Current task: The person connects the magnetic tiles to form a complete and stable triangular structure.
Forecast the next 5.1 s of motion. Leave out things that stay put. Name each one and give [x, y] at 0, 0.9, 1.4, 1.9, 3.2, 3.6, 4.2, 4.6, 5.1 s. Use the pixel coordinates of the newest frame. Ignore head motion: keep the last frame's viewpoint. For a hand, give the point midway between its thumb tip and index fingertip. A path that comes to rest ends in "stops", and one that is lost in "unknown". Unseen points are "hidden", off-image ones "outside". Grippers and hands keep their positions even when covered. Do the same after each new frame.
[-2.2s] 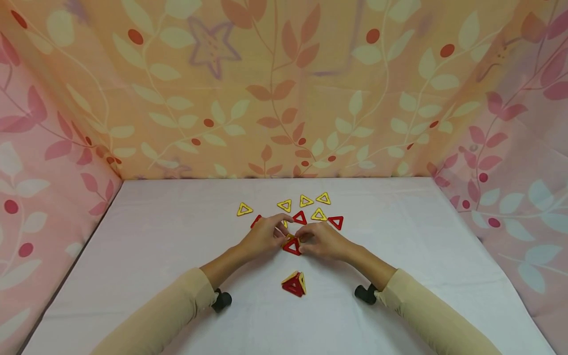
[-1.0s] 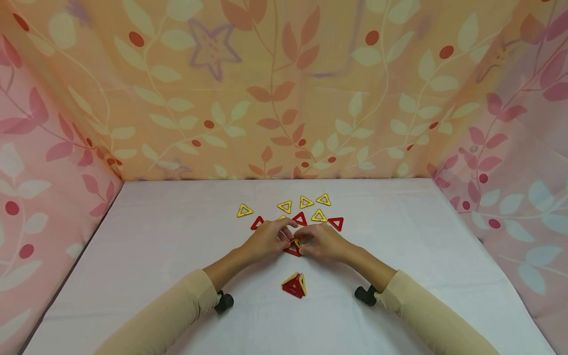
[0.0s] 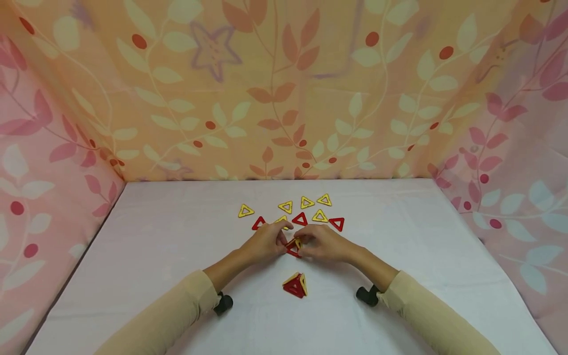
red triangular magnetic tile: [259, 225] [259, 225] [259, 225] [259, 225] [265, 233] [273, 239] [284, 242] [285, 242] [290, 242]
left hand: [290, 241] [298, 241] [300, 239] [290, 230] [263, 228] [272, 233] [284, 237] [285, 237] [289, 238]

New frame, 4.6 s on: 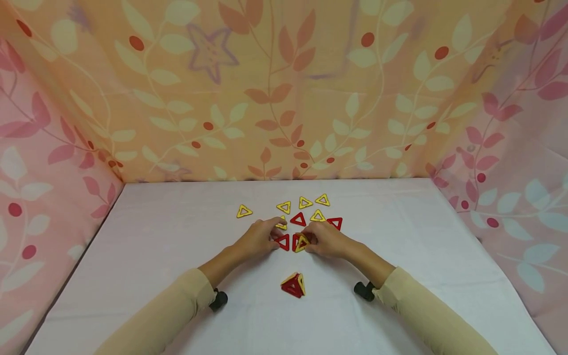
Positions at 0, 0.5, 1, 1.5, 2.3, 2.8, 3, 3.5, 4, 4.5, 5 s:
red and yellow magnetic tile pyramid: [300, 243] [300, 242] [301, 243] [301, 243] [300, 243] [300, 242] [300, 243] [300, 242] [293, 251] [288, 259] [287, 259]
left hand: [283, 237] [287, 238] [288, 235] [288, 234] [295, 231] [298, 232] [298, 233] [298, 234] [290, 242] [285, 249] [283, 241]
right hand: [301, 244] [301, 244] [301, 244] [301, 244] [301, 244] [301, 244] [301, 244] [301, 244] [295, 253] [290, 260] [294, 249]

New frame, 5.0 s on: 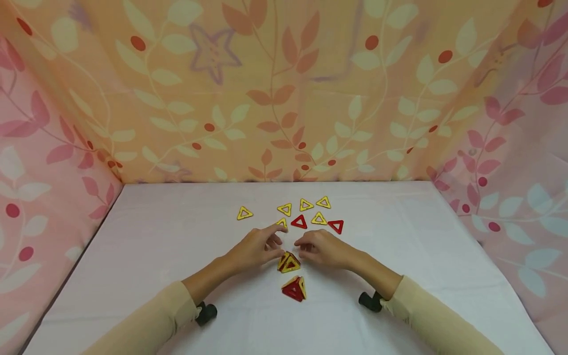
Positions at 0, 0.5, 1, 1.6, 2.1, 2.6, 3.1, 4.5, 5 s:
left hand: [284, 243] [276, 218] [279, 221] [279, 220] [279, 220] [279, 221] [279, 221] [286, 216] [289, 216]
right hand: [295, 252] [303, 219] [299, 220] [298, 220] [297, 223] stops

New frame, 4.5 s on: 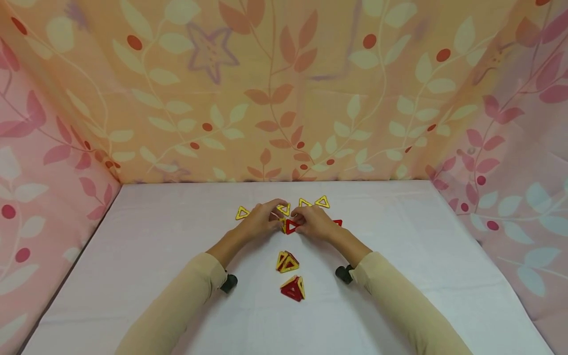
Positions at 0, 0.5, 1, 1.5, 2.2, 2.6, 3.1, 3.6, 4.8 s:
yellow triangular magnetic tile: [315, 219] [315, 219] [315, 219] [315, 219] [311, 219] [304, 219] [300, 218] [298, 222] [295, 222]
right hand: [291, 225] [293, 225] [307, 214] [320, 214] [313, 216] [306, 217] [302, 217] [299, 219] [294, 219]

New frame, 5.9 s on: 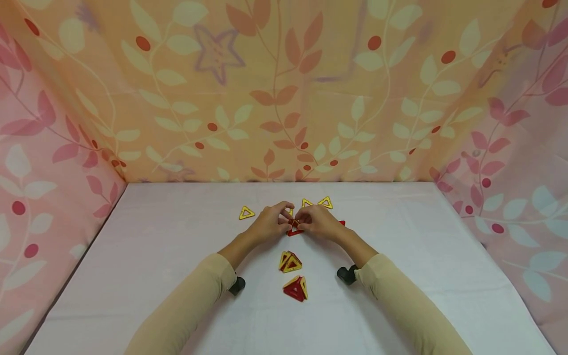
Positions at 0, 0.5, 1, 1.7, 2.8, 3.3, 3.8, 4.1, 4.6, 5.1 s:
red triangular magnetic tile: [342, 224] [342, 224] [339, 225] [335, 228] [319, 228] [310, 229] [303, 230] stops
right hand: [295, 226] [299, 227] [316, 222] [340, 226] [320, 228] [309, 229] [304, 229] [303, 230] [303, 229] [300, 225]

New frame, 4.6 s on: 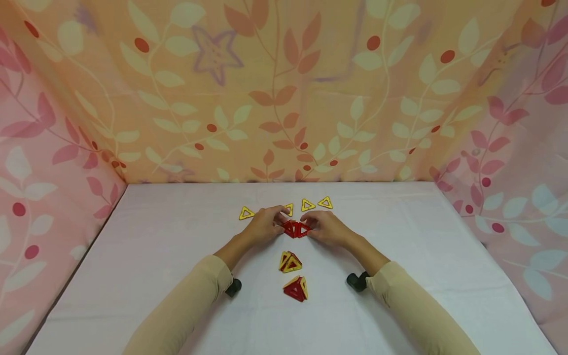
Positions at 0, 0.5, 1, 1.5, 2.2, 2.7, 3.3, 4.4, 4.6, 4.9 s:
red triangular magnetic tile: [291, 230] [291, 229] [290, 229] [290, 230] [290, 229] [290, 232] [290, 239] stops
yellow triangular magnetic tile: hidden hidden hidden hidden hidden [296, 229] [295, 236] stops
left hand: [286, 223] [286, 223] [286, 223] [286, 223] [286, 224] [286, 226] [286, 234] [276, 210] [276, 205] [281, 205]
right hand: [303, 229] [300, 225] [296, 225] [293, 224] [292, 225] [293, 230] [293, 239] [304, 210] [306, 204] [308, 204]

